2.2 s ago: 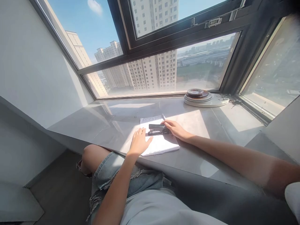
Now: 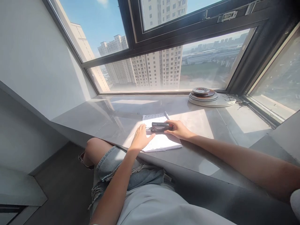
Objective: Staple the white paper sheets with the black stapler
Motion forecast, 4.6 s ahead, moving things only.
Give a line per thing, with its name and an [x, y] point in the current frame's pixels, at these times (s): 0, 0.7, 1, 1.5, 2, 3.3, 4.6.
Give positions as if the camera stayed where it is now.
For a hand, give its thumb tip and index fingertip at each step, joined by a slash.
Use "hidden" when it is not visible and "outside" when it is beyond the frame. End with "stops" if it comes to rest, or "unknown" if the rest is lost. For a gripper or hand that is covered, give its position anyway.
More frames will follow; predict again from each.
left hand: [154, 134]/[147, 124] [149, 127]/[152, 127] [149, 128]/[152, 127] [141, 124]/[140, 123] [146, 125]/[144, 123] [133, 120]/[135, 118] [136, 118]/[139, 117]
right hand: [165, 131]/[164, 126] [169, 134]/[161, 136] [168, 135]/[160, 136] [165, 131]/[165, 127] [163, 131]/[166, 127] unknown

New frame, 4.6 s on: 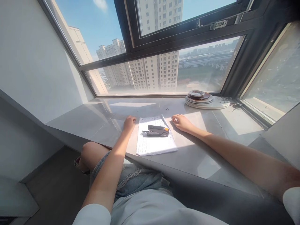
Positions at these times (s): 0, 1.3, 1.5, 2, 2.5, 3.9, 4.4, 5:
left hand: [134, 121]/[137, 120] [146, 132]/[149, 132] [147, 132]/[149, 132] [146, 131]/[148, 130] [147, 132]/[149, 131] [148, 139]/[151, 126] [137, 132]/[137, 128] [137, 132]/[137, 127]
right hand: [175, 122]/[173, 122] [167, 128]/[166, 129] [167, 128]/[166, 129] [167, 128]/[166, 129] [167, 128]/[166, 129] [160, 134]/[160, 131] [160, 134]/[161, 132] [161, 134]/[165, 132]

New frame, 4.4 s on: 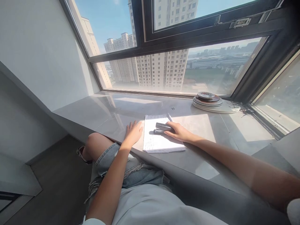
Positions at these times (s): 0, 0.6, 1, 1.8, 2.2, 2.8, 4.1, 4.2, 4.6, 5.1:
white paper sheets: [162, 135] [162, 135] [165, 134] [177, 132] [161, 132] [148, 134] [165, 133] stops
left hand: [141, 128]/[142, 123] [141, 128]/[142, 123] [141, 128]/[142, 123] [141, 128]/[142, 124] [136, 123]/[139, 124] [131, 122]/[134, 121] [159, 139]/[151, 131] [159, 139]/[151, 131] [155, 135]/[154, 133] [162, 136]/[155, 127]
right hand: [165, 132]/[166, 130] [166, 131]/[170, 130] [169, 132]/[173, 130] [171, 112]/[171, 109] [154, 113]/[154, 109] [145, 115]/[145, 111] [161, 114]/[159, 112] [161, 114]/[160, 112] [163, 114]/[162, 114] [160, 114]/[159, 117]

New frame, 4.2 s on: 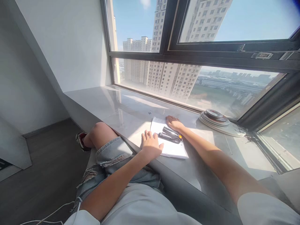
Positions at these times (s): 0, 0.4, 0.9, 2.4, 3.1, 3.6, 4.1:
black stapler: [170, 136] [170, 136] [170, 136] [193, 141] [192, 141] stops
left hand: [163, 143]/[156, 134] [159, 138]/[159, 137] [166, 141]/[160, 131] [183, 154]/[183, 145] [183, 157]/[185, 146] stops
right hand: [168, 120]/[166, 118] [170, 120]/[168, 121] [168, 119]/[166, 122] [187, 132]/[192, 142] [188, 132]/[188, 140] stops

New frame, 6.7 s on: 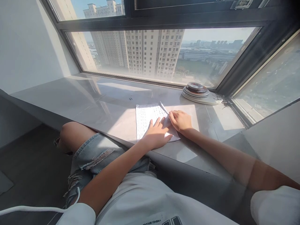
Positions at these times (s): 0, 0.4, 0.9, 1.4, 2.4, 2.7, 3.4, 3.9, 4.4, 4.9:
black stapler: [171, 121] hidden hidden hidden [179, 120] [175, 117] [174, 119] [173, 119] [173, 117] [173, 113]
white paper sheets: [154, 122] [154, 122] [154, 122] [154, 122] [154, 122] [153, 122] [145, 121] stops
left hand: [173, 136]/[172, 127] [173, 136]/[172, 128] [172, 136]/[171, 127] [172, 136]/[172, 127] [172, 136]/[171, 127] [172, 136]/[171, 127] [163, 132]/[162, 121] [160, 133]/[163, 123] [159, 132]/[162, 126] [156, 134]/[158, 125]
right hand: [170, 113]/[171, 119] [169, 113]/[171, 120] [169, 113]/[171, 120] [170, 113]/[171, 120] [167, 116]/[170, 119] [175, 110]/[174, 117] [174, 112]/[174, 117] [174, 112]/[174, 118] [177, 109]/[177, 109] [173, 116]/[174, 112]

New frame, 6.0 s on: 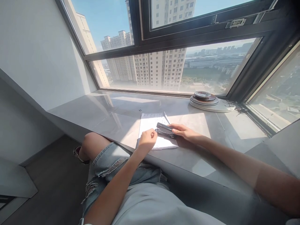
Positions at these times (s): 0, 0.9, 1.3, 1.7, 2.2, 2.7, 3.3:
black stapler: [166, 131] [166, 132] [162, 132] [156, 130] stops
white paper sheets: [156, 130] [156, 130] [156, 130] [156, 130] [161, 132] [143, 131] [153, 135]
left hand: [155, 133]/[155, 139] [149, 132]/[152, 127] [148, 133]/[149, 130] [140, 132]/[141, 129] [159, 135]/[158, 130] [137, 132]/[136, 126] [150, 137]/[144, 128]
right hand: [172, 129]/[167, 128] [169, 136]/[164, 129] [167, 132]/[161, 130] [139, 114]/[136, 111] [158, 115]/[156, 112] [135, 116]/[135, 111] [145, 123]/[141, 119]

